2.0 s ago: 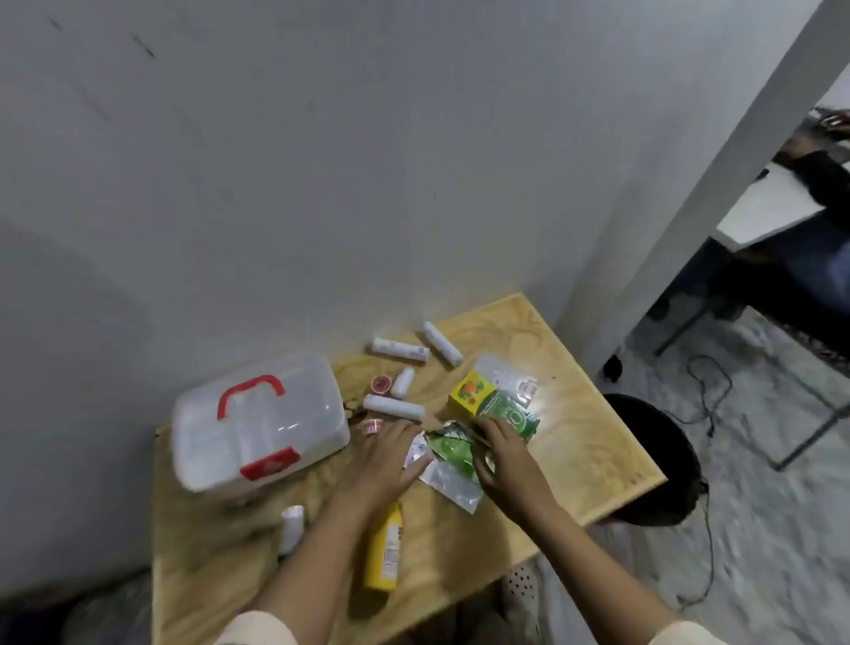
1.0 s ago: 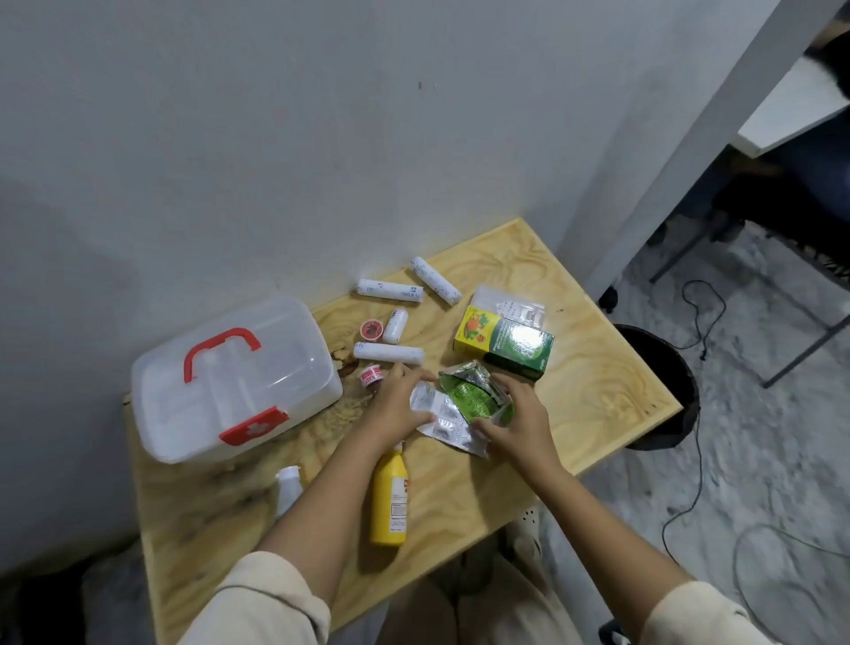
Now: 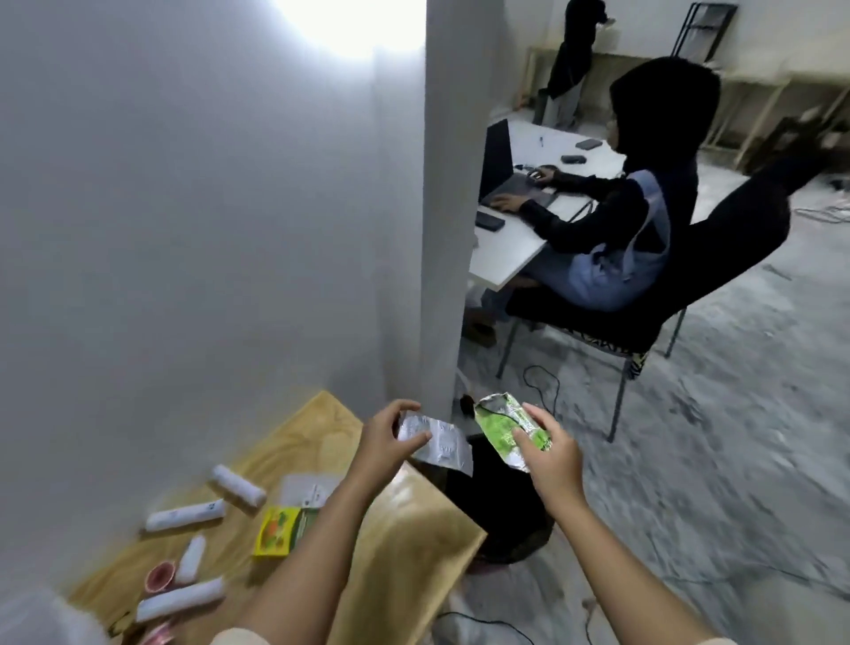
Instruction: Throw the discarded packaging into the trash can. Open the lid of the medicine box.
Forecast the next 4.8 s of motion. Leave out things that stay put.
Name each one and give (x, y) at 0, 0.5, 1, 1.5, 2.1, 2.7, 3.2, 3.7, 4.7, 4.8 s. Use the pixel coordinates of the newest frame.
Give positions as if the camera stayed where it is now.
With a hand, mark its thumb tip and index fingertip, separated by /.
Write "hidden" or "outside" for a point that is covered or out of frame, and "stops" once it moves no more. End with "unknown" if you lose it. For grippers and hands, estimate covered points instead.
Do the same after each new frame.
silver foil wrapper: (438, 444) (480, 476) (476, 513) (476, 513) hidden hidden hidden hidden hidden hidden
green foil wrapper: (510, 427) (532, 478) (497, 517) (497, 517) hidden hidden hidden hidden hidden hidden
clear medicine box lid with red handle: (40, 622) (40, 622) (40, 622) (40, 622) (40, 622) (70, 639) outside outside outside outside
left hand: (429, 434)/(423, 411) (488, 435)/(484, 423) (495, 450)/(480, 439) (459, 383)/(444, 374) (39, 643)/outside outside outside outside outside outside
right hand: (514, 428)/(520, 405) (545, 451)/(547, 441) (531, 469)/(536, 462) (498, 396)/(496, 385) (122, 590)/(105, 553) outside outside outside outside outside

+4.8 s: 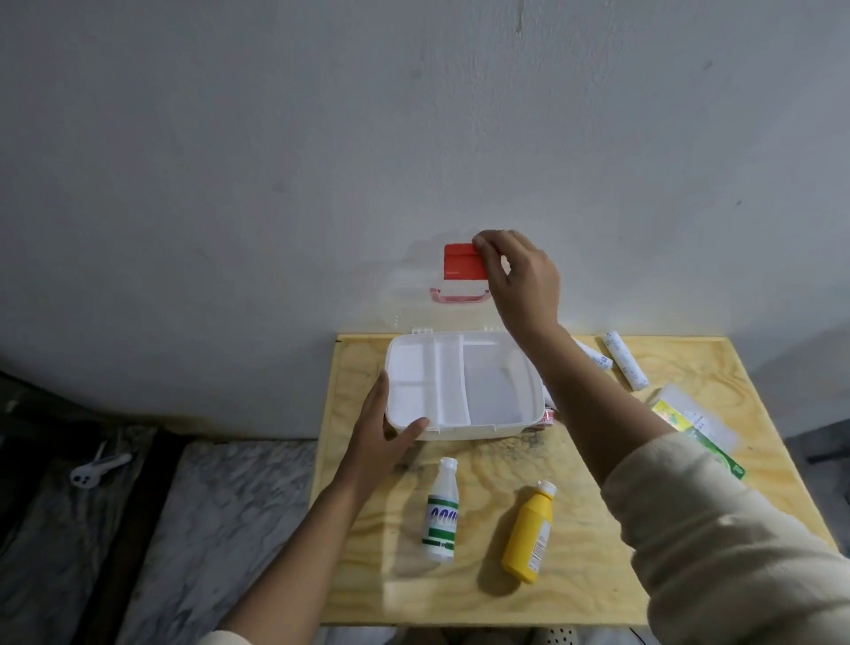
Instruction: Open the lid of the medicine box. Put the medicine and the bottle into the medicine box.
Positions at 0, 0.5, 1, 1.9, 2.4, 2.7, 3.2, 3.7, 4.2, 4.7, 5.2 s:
green and yellow medicine carton: (696, 438) (696, 438) (696, 438) (662, 445) (526, 376) (493, 378) (479, 387) (482, 398) stops
clear flat gauze packet: (699, 415) (699, 415) (699, 415) (699, 415) (699, 415) (699, 415) (699, 415) (699, 415) (681, 413) (635, 392) (492, 382)
left hand: (426, 417)/(387, 366) (423, 424)/(384, 372) (429, 421)/(383, 366) (451, 430)/(390, 367) (455, 431)/(406, 365) (449, 430)/(403, 365) (451, 428)/(401, 363) (457, 427)/(394, 357) (458, 428)/(388, 345) stops
right hand: (484, 240)/(477, 245) (513, 257)/(508, 253) (538, 262)/(537, 247) (656, 475)/(695, 445) (543, 399)/(549, 341) (502, 392)/(503, 344) (477, 409)/(483, 363) (513, 384)/(505, 340) (661, 435)/(709, 411) (620, 412)/(657, 390) (499, 394)/(499, 350)

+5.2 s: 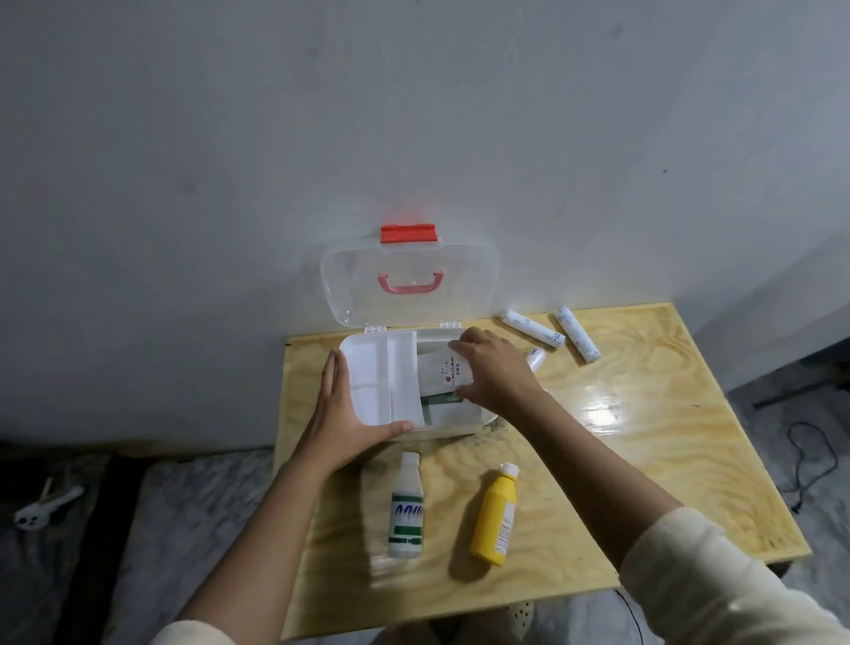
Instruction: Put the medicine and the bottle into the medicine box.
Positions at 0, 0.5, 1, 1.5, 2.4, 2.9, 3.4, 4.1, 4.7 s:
yellow bottle: (495, 516) (495, 516) (495, 516) (495, 516) (498, 516) (483, 381) (437, 401) stops
right hand: (453, 383)/(450, 338) (435, 394)/(432, 354) (430, 380)/(423, 350) (438, 376)/(435, 346) (498, 463)/(499, 486) (498, 366)/(501, 354) (432, 392)/(440, 368) (431, 442)/(438, 430) (407, 462)/(411, 477)

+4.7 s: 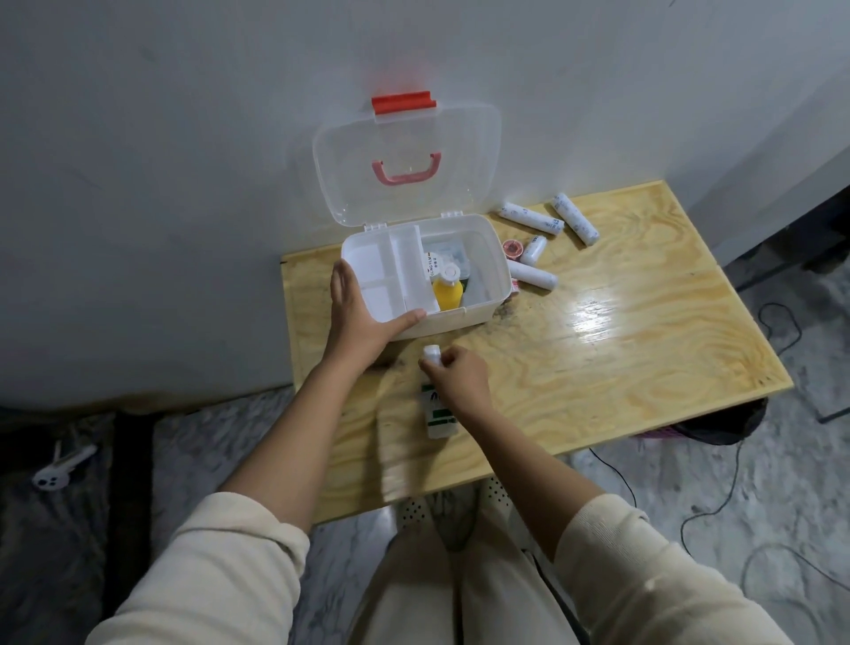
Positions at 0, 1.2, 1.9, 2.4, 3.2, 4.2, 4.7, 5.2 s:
white bottle with green label: (437, 396) (478, 280) (484, 286) stops
white wrapped bandage roll: (530, 218) (530, 218) (530, 218) (530, 218) (520, 216) (493, 238) (486, 231) (489, 247)
white wrapped bandage roll: (575, 219) (575, 219) (575, 219) (570, 211) (532, 214) (492, 227) (485, 222) (488, 237)
left hand: (423, 310)/(339, 254) (423, 312)/(350, 252) stops
right hand: (426, 352)/(432, 366) (470, 285)/(475, 265) (478, 285)/(488, 251) (557, 223)/(589, 205) (524, 226)/(537, 212) (484, 251)/(491, 221) (476, 247)/(485, 216) (474, 249)/(478, 231)

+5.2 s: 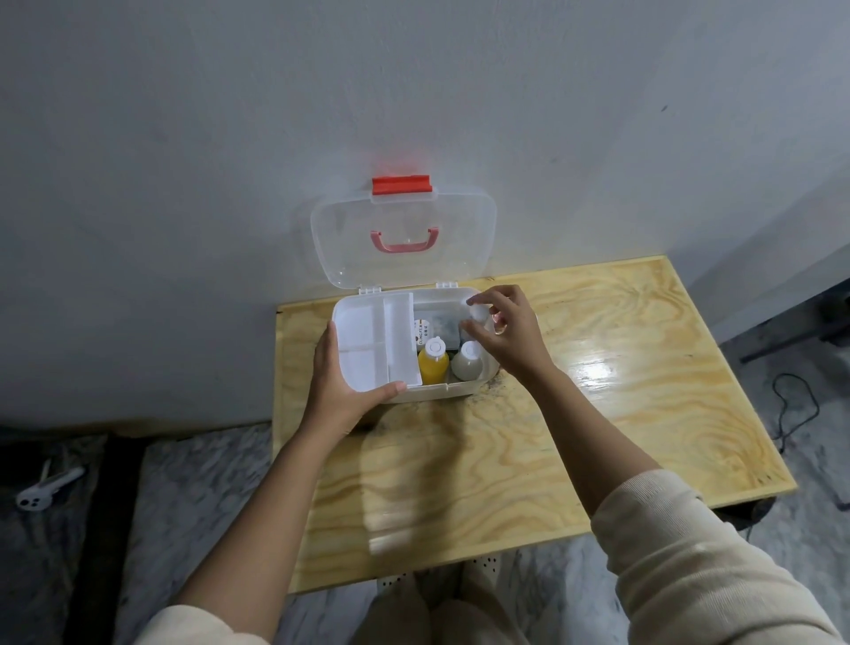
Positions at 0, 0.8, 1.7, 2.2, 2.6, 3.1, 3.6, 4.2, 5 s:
white wrapped bandage roll: hidden (513, 347) (524, 357) (461, 294) (383, 317) (383, 318) (386, 326) (391, 338) (391, 338)
short white bandage roll: hidden (527, 332) hidden hidden hidden hidden hidden (361, 361) (361, 360)
left hand: (405, 383)/(344, 314) (406, 385)/(340, 313) (399, 387)/(333, 314) (389, 390)/(342, 315) (385, 386)/(348, 316) (386, 387)/(348, 314) (383, 387)/(346, 319) (373, 393)/(336, 323) (373, 377)/(327, 326)
right hand: (462, 320)/(468, 303) (506, 354)/(518, 315) (523, 370)/(525, 346) (450, 308)/(469, 271) (407, 332)/(401, 297) (397, 327)/(415, 301) (384, 332)/(374, 303) (359, 364)/(362, 339) (490, 351)/(503, 310)

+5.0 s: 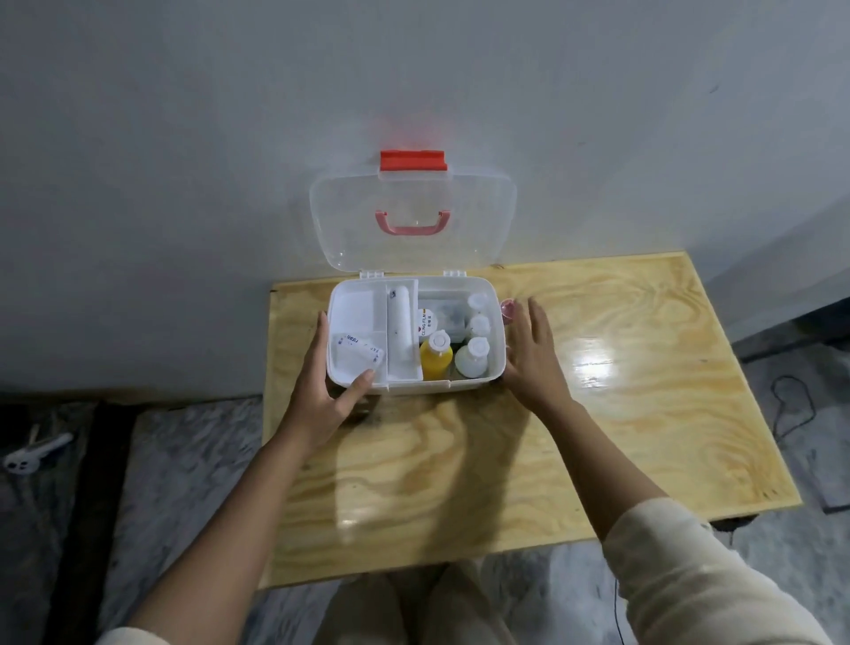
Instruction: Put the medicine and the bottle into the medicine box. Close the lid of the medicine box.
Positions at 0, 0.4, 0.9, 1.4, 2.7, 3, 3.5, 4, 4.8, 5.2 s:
clear medicine box lid with red handle: (413, 221) (413, 221) (413, 221) (413, 221) (413, 221) (413, 221) (413, 221) (405, 222) (417, 293) (421, 310)
red and white tape roll: (509, 310) (495, 302) (474, 291) (447, 276) (369, 306) stops
red and white tape roll: hidden hidden (518, 345) (452, 299) (340, 319) stops
left hand: (371, 371)/(324, 311) (370, 370)/(322, 310) (371, 372)/(325, 311) (379, 373)/(330, 313) (374, 374)/(327, 309) (375, 372)/(330, 310) (378, 371)/(333, 309) (374, 374)/(335, 309) (379, 374)/(344, 318) (391, 371)/(343, 308)
right hand: (496, 346)/(512, 303) (493, 332)/(499, 298) (508, 350)/(520, 329) (423, 291)/(438, 250) (365, 318)/(365, 282) (369, 308)/(361, 287) (372, 280)/(368, 256) (420, 170)/(429, 160) (433, 326)/(434, 302) (438, 371)/(435, 355)

